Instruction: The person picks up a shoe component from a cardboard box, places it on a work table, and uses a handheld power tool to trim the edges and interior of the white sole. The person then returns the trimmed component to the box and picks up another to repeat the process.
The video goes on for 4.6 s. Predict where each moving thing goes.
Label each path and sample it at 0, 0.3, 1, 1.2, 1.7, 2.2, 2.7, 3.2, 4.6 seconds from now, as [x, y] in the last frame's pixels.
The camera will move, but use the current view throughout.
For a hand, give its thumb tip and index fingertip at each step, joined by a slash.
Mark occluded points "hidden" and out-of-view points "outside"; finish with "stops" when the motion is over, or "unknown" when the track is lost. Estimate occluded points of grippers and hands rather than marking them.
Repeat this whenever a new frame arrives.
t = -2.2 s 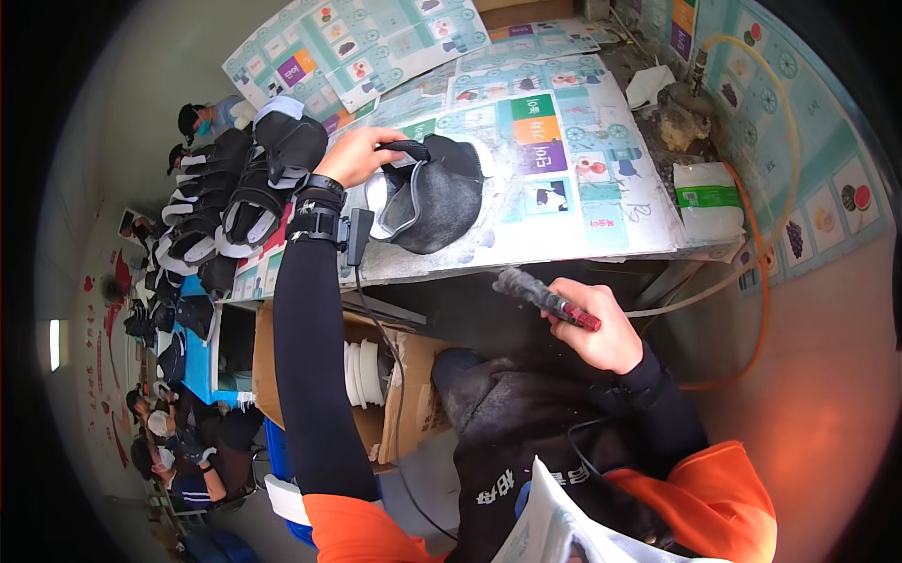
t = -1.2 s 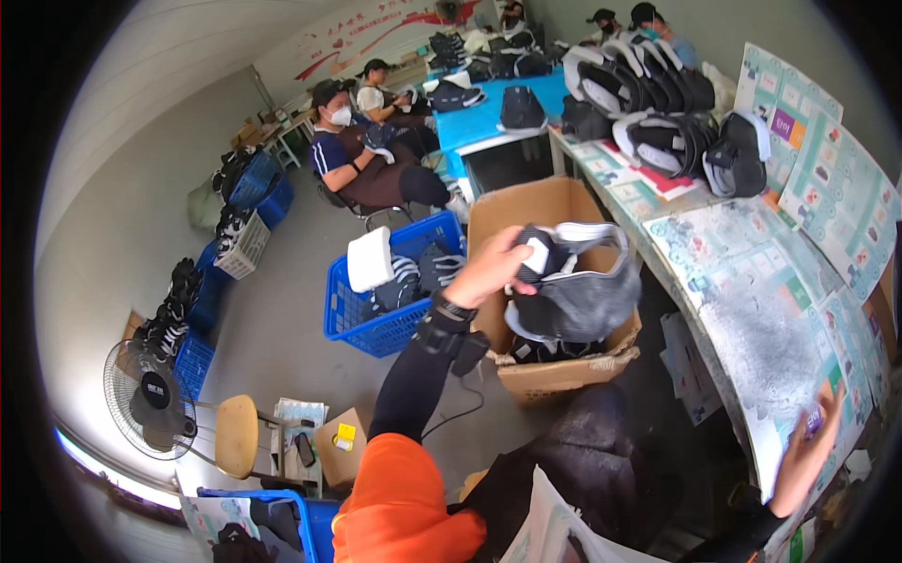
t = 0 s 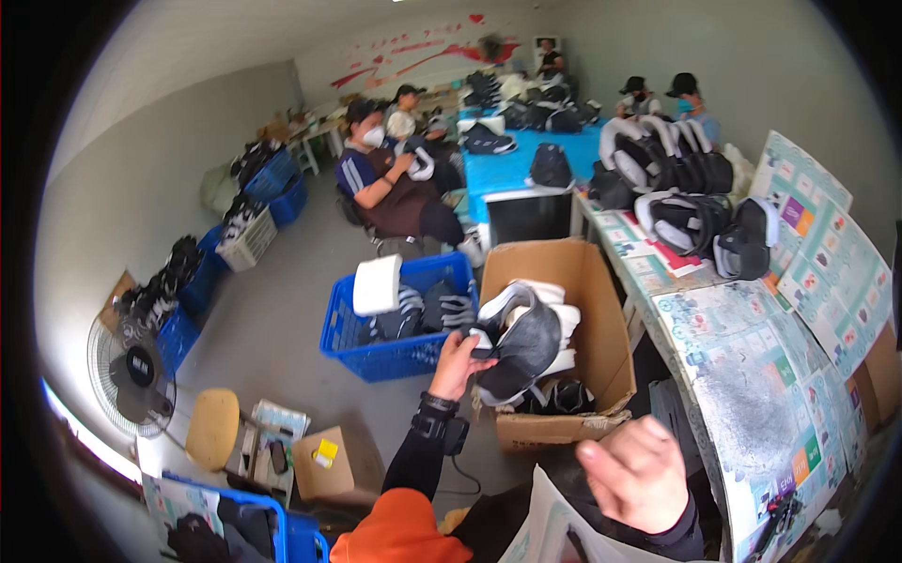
black shoe upper with white lining: [519, 342] [529, 346] [475, 292] [457, 290] [506, 268] [523, 163] [517, 178] stops
left hand: [476, 336]/[477, 337] [487, 337]/[488, 340] [434, 295]/[436, 297] [425, 287]/[426, 291] [479, 264]/[484, 269] [502, 127]/[501, 134] [544, 368]/[540, 356] [496, 414]/[492, 395] [716, 289]/[701, 279]
right hand: [591, 461]/[575, 444] [606, 411]/[707, 321] [720, 414]/[731, 392] [736, 424]/[746, 409] [737, 431]/[744, 421] [733, 439]/[740, 432] [732, 433]/[735, 426] [730, 429]/[732, 422] [714, 428]/[720, 423]

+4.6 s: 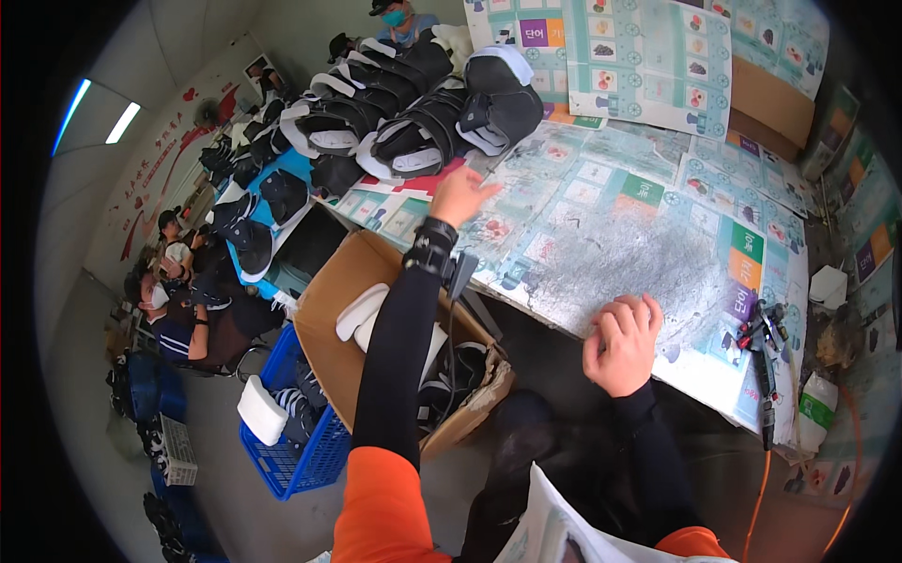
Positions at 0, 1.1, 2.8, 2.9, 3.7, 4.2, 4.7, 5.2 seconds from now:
small stack of nested black shoe uppers: [499, 101] [445, 164] [450, 203] stops
left hand: [499, 184]/[477, 185] [434, 115]/[420, 131] [402, 366]/[381, 324] [414, 386]/[405, 343] [267, 350]/[290, 342] [243, 354]/[300, 385] [353, 261]/[341, 214] [494, 330]/[485, 323]
right hand: [603, 334]/[604, 326] [611, 332]/[617, 317] [425, 508]/[360, 408] [422, 498]/[368, 393] [502, 405]/[465, 399] [600, 350]/[550, 373] [561, 408]/[540, 388] [790, 446]/[718, 552]

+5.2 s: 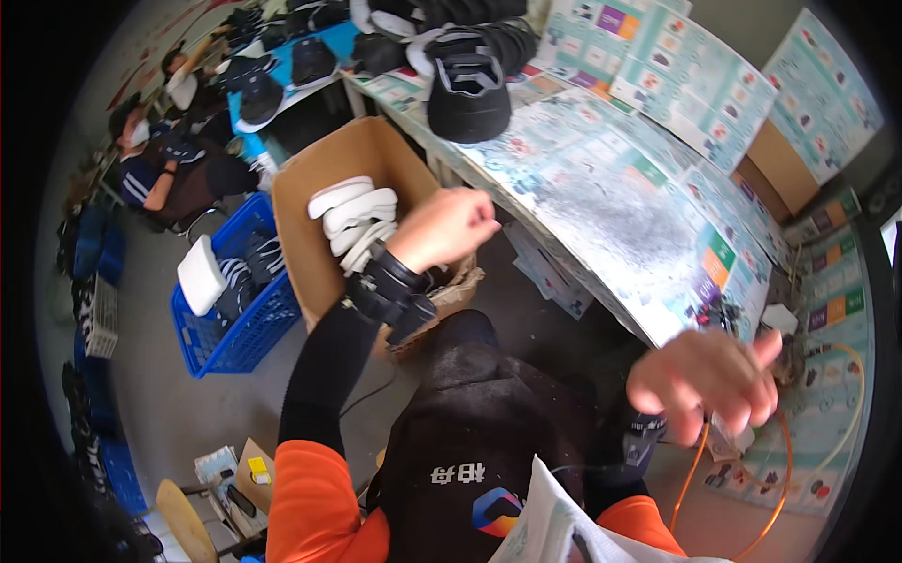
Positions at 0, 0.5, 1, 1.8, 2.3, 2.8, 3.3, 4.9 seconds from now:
black shoe upper with white lining: hidden [473, 83] [459, 83] [471, 193] [479, 346] [487, 357] [484, 361] [603, 286]
left hand: [488, 222]/[480, 214] [479, 109]/[476, 99] [472, 106]/[472, 101] [440, 166]/[444, 144] [444, 352]/[445, 323] [441, 362]/[445, 343] [434, 333]/[436, 340] [546, 270]/[539, 224]
right hand: [767, 339]/[716, 432] [622, 267]/[624, 257] [616, 263]/[617, 258] [586, 282]/[613, 246] [511, 345]/[513, 322] [523, 374]/[525, 356] [531, 340]/[535, 341] [600, 336]/[599, 326]

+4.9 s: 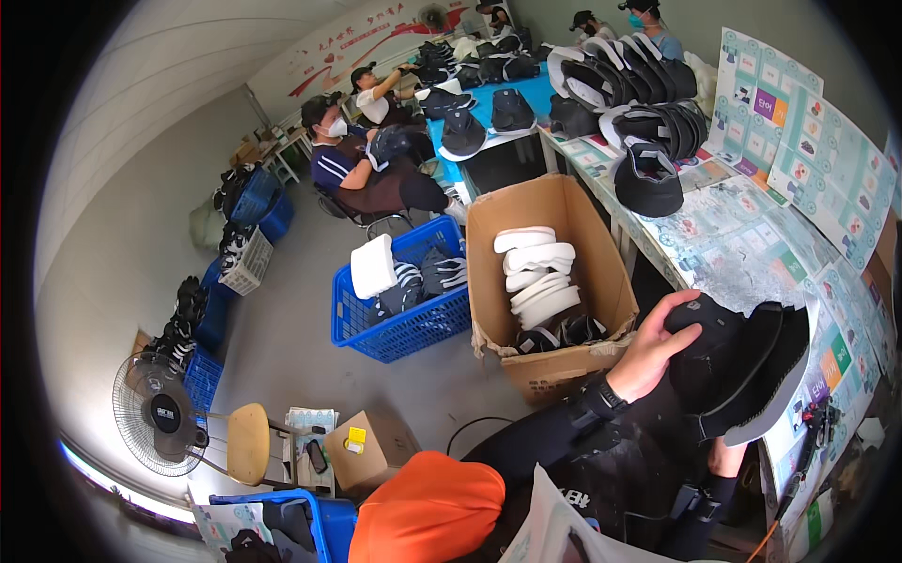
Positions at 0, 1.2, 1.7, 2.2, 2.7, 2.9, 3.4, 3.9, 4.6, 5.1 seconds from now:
black and red spray gun: [816, 428] [816, 428] [826, 413] [829, 387] [817, 422] [832, 420] [818, 416] [817, 413] [809, 423] [846, 427]
black shoe upper with white lining: [736, 363] [713, 326] [791, 338] [764, 299] [775, 326] [780, 325] [781, 325] [783, 327] [787, 327] [823, 265]
left hand: [696, 329]/[699, 291] [704, 285]/[697, 260] [782, 310]/[800, 295] [781, 263]/[777, 266] [786, 275]/[789, 270] [788, 273]/[790, 273] [793, 279]/[795, 269] [794, 281]/[795, 268] [795, 283]/[796, 270] [810, 218]/[809, 211]
right hand: [720, 416]/[721, 408] [809, 435]/[821, 428] [815, 415]/[822, 423] [810, 416]/[812, 398] [804, 435]/[808, 416] [812, 431]/[812, 417] [804, 424]/[807, 420] [790, 423]/[795, 416] [786, 440]/[798, 425] [817, 436]/[825, 422]

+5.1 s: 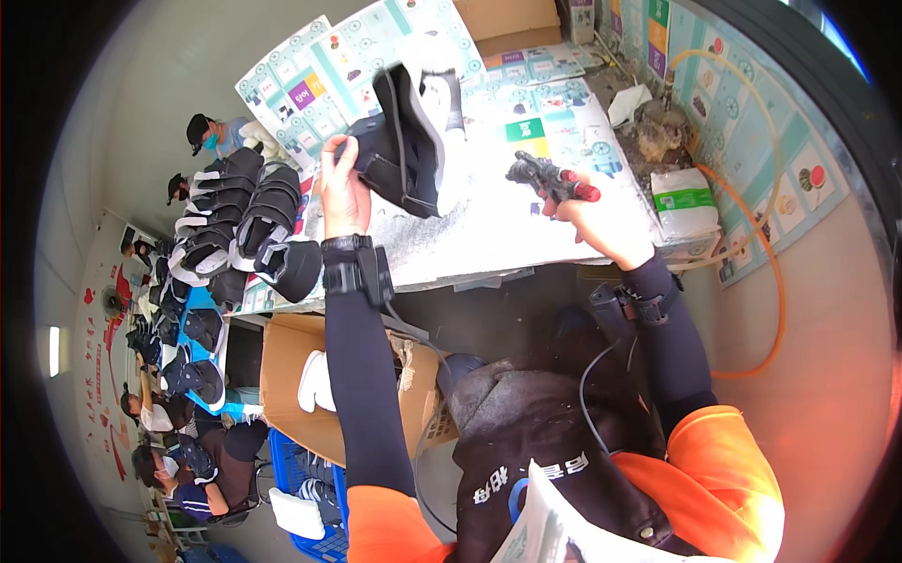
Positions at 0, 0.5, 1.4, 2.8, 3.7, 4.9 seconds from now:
black and red spray gun: [550, 179] [527, 165] [455, 187] [458, 179] [463, 222] [436, 239]
black shoe upper with white lining: [406, 141] [396, 183] [401, 190] [407, 204] [398, 241] [394, 251]
left hand: [355, 143]/[353, 137] [364, 167]/[365, 169] [365, 190]/[373, 175] [377, 176]/[373, 194] [367, 202]/[358, 208] [359, 212]/[352, 219]
right hand: [554, 209]/[550, 190] [540, 189]/[530, 183] [471, 184]/[468, 187] [475, 182]/[473, 186] [478, 230]/[470, 217] [454, 245]/[454, 242]

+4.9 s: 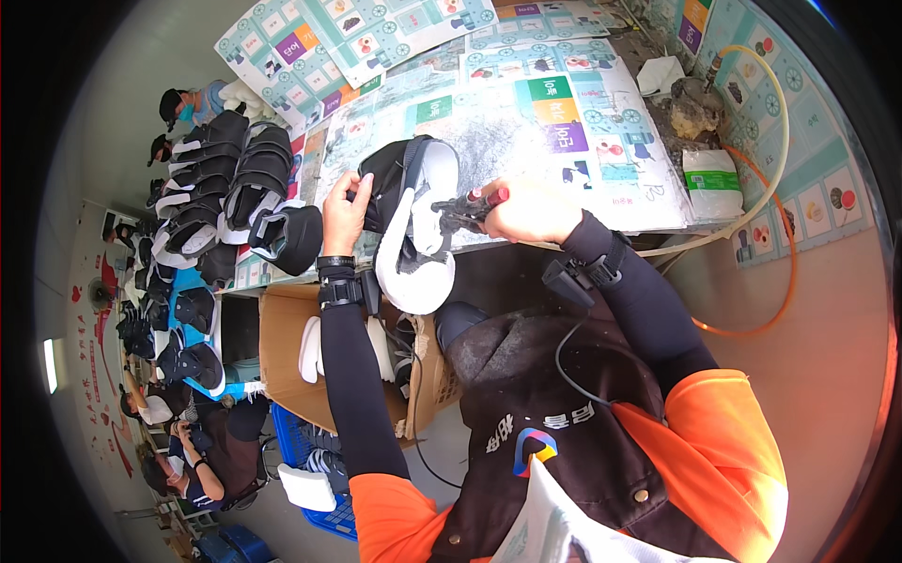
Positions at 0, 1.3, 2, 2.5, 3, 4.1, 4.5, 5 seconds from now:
black and red spray gun: [469, 210] [482, 203] [596, 179] [620, 177] [541, 168] [550, 155] stops
black shoe upper with white lining: [411, 218] [415, 214] [417, 210] [346, 208] [422, 135] [392, 95] [434, 111] [429, 122]
left hand: [371, 177]/[362, 184] [374, 173]/[364, 180] [398, 173]/[393, 174] [315, 186]/[308, 168] [476, 120]/[474, 105] [454, 98]/[454, 90] [498, 118]/[493, 97] [485, 130]/[480, 111]
right hand: [493, 218]/[489, 214] [501, 225]/[499, 225] [603, 208]/[589, 194] [626, 211]/[609, 196] [559, 189]/[554, 180] [557, 187]/[551, 168] [573, 162]/[567, 156] [566, 169]/[558, 166]

